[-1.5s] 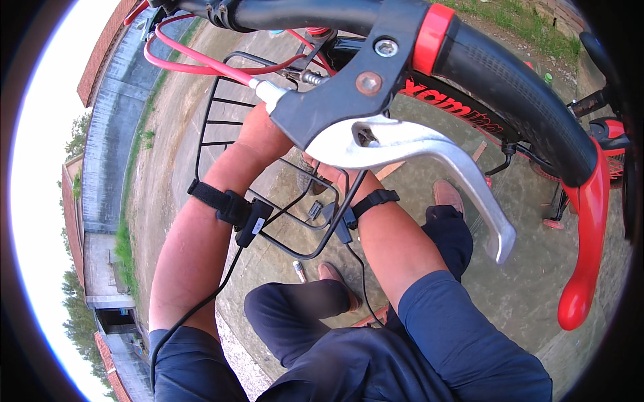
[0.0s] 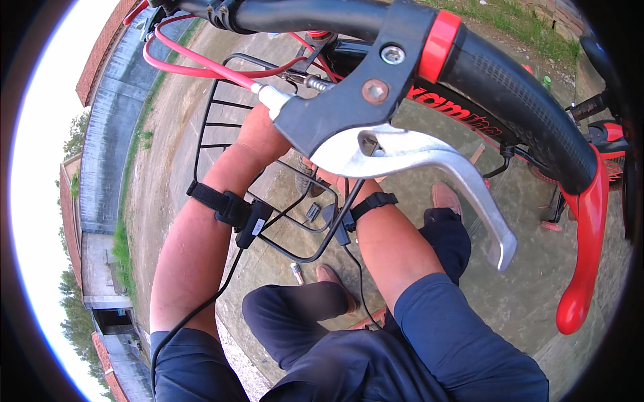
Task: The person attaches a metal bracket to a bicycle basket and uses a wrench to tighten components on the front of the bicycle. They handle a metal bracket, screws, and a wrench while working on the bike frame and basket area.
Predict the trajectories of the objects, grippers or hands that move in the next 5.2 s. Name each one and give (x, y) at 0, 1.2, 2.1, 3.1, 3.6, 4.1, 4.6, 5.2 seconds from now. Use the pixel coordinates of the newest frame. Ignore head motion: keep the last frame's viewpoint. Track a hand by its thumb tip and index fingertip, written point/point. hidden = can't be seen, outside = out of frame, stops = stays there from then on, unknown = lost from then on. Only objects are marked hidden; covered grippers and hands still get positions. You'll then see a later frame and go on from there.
black and red bicycle with wire basket: (347, 57) (348, 55) (348, 57) (348, 56) (347, 58) (368, 58) (367, 68) (330, 78)
left hand: (298, 133)/(298, 116) (296, 124)/(298, 118) (295, 124)/(299, 118) (294, 120)/(300, 116) (292, 122)/(297, 119) (253, 147)/(248, 137) (218, 211)/(234, 191) (226, 209)/(249, 177)
right hand: (330, 120)/(313, 119) (322, 119)/(311, 123) (332, 124)/(319, 128) (332, 122)/(319, 125) (321, 124)/(312, 129) (325, 123)/(307, 128) (396, 115)/(337, 123) (381, 117)/(341, 125)

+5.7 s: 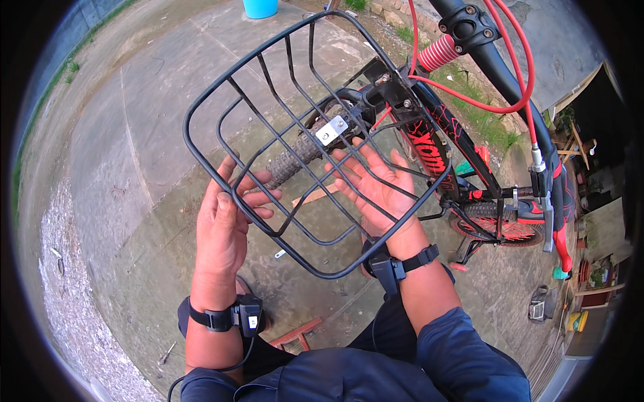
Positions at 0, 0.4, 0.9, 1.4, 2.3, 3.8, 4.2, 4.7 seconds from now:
left hand: (220, 191)/(233, 156) (219, 199)/(234, 161) (183, 185)/(204, 162) (210, 168)/(218, 150) (214, 165)/(223, 148) (169, 272)/(161, 252) (188, 308)/(179, 294) (185, 310)/(178, 299)
right hand: (394, 149)/(356, 139) (398, 147)/(359, 138) (437, 130)/(403, 125) (439, 122)/(407, 111) (414, 92)/(395, 84) (458, 152)/(440, 156) (382, 217)/(376, 218) (319, 260)/(320, 261)

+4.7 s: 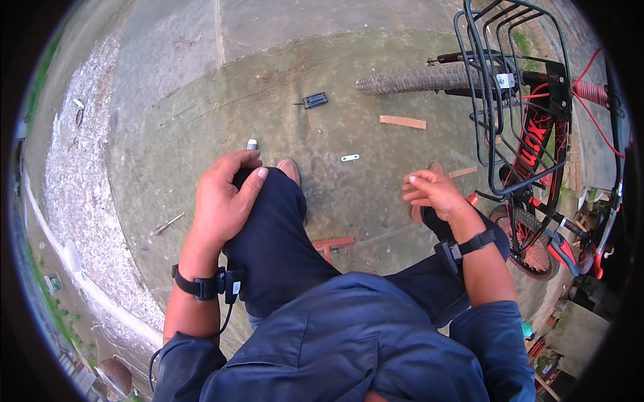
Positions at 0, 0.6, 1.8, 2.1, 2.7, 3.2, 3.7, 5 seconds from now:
black and red bicycle with wire basket: (545, 106) (545, 106) (536, 103) (543, 106) (559, 125) (564, 128) (556, 114) (558, 109)
left hand: (259, 172)/(253, 155) (252, 173)/(247, 158) (251, 161)/(246, 151) (256, 158)/(249, 148) (252, 157)/(246, 147) (329, 124)/(323, 120) (462, 75)/(462, 62) (490, 71)/(488, 66)
right hand: (410, 179)/(405, 181) (387, 186)/(383, 189) (579, 246)/(582, 238) (601, 284)/(606, 263) (591, 264)/(602, 238) (593, 268)/(603, 243) (588, 291)/(598, 259) (577, 328)/(594, 283)

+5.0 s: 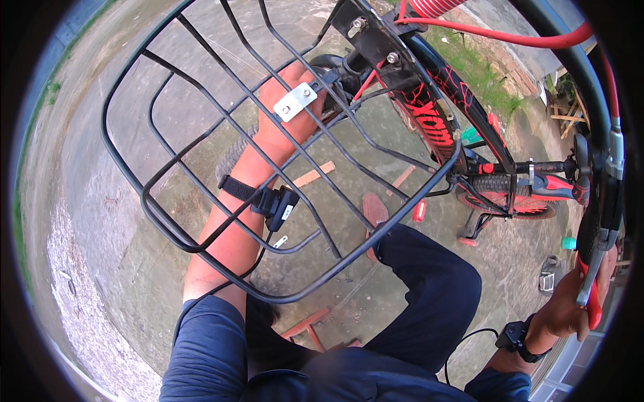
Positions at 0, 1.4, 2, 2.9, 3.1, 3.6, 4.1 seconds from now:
black and red bicycle with wire basket: (408, 80) (402, 79) (409, 71) (408, 79) (406, 80) (395, 63) (368, 52)
left hand: (322, 90)/(315, 86) (286, 113)/(280, 105) (231, 179)/(231, 181) (248, 196)/(245, 194) (249, 199)/(244, 196) (247, 206)/(243, 201) (252, 206)/(245, 201)
right hand: (586, 335)/(604, 244) (591, 297)/(599, 222) (563, 346)/(605, 259) unknown

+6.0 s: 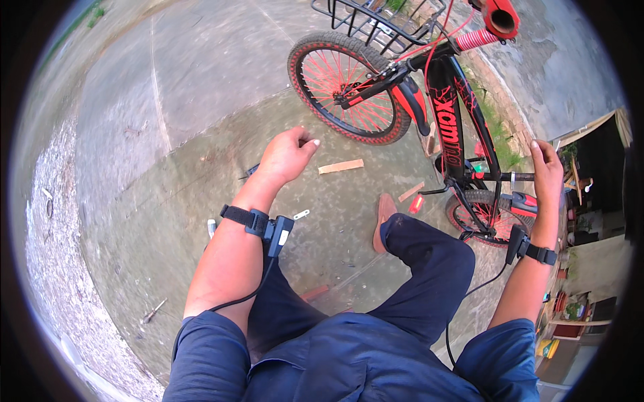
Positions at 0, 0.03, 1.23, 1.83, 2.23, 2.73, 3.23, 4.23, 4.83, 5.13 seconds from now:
black and red bicycle with wire basket: (439, 78) (439, 78) (439, 78) (439, 78) (439, 78) (439, 78) (439, 78) (432, 64) stops
small silver wrench: hidden hidden (215, 266) (215, 266) (215, 266) (224, 272) (191, 199) (338, 87) (354, 78) (365, 74)
left hand: (316, 143)/(308, 144) (316, 144)/(307, 144) (217, 299)/(217, 301) (236, 296)/(232, 292) (214, 278)/(215, 277) (232, 290)/(230, 290) (178, 215)/(179, 216) (301, 81)/(304, 90) (328, 83)/(327, 80) (346, 75)/(342, 75)
right hand: (536, 144)/(535, 143) (538, 148)/(538, 146) (397, 183)/(396, 176) (343, 192)/(341, 186) (333, 186)/(334, 181) (365, 156)/(366, 155) (442, 100)/(447, 93) (450, 35)/(433, 14) (452, 34)/(433, 15) (451, 40)/(431, 15)

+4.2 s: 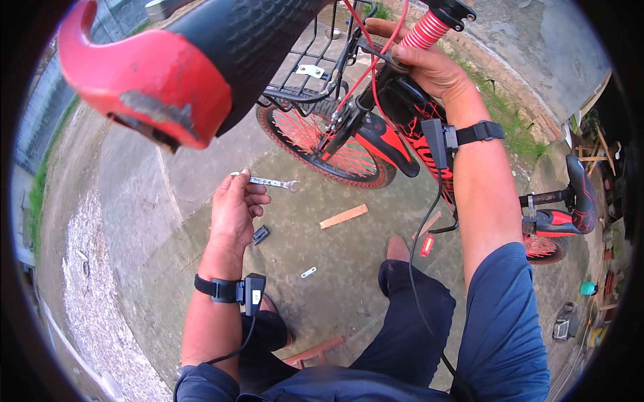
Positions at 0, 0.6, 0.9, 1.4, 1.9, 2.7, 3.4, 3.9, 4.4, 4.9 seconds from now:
small silver wrench: (266, 182) (287, 159) (301, 149) (307, 130) (319, 123) (325, 113) (314, 118) (325, 116) (331, 110) (333, 105)
left hand: (244, 171)/(250, 179) (272, 164)/(277, 156) (287, 151)/(291, 146) (288, 143)/(298, 134) (305, 136)/(309, 125) (316, 123)/(319, 112) (301, 127)/(302, 119) (317, 125)/(314, 117) (325, 121)/(323, 115) (330, 116)/(328, 110)

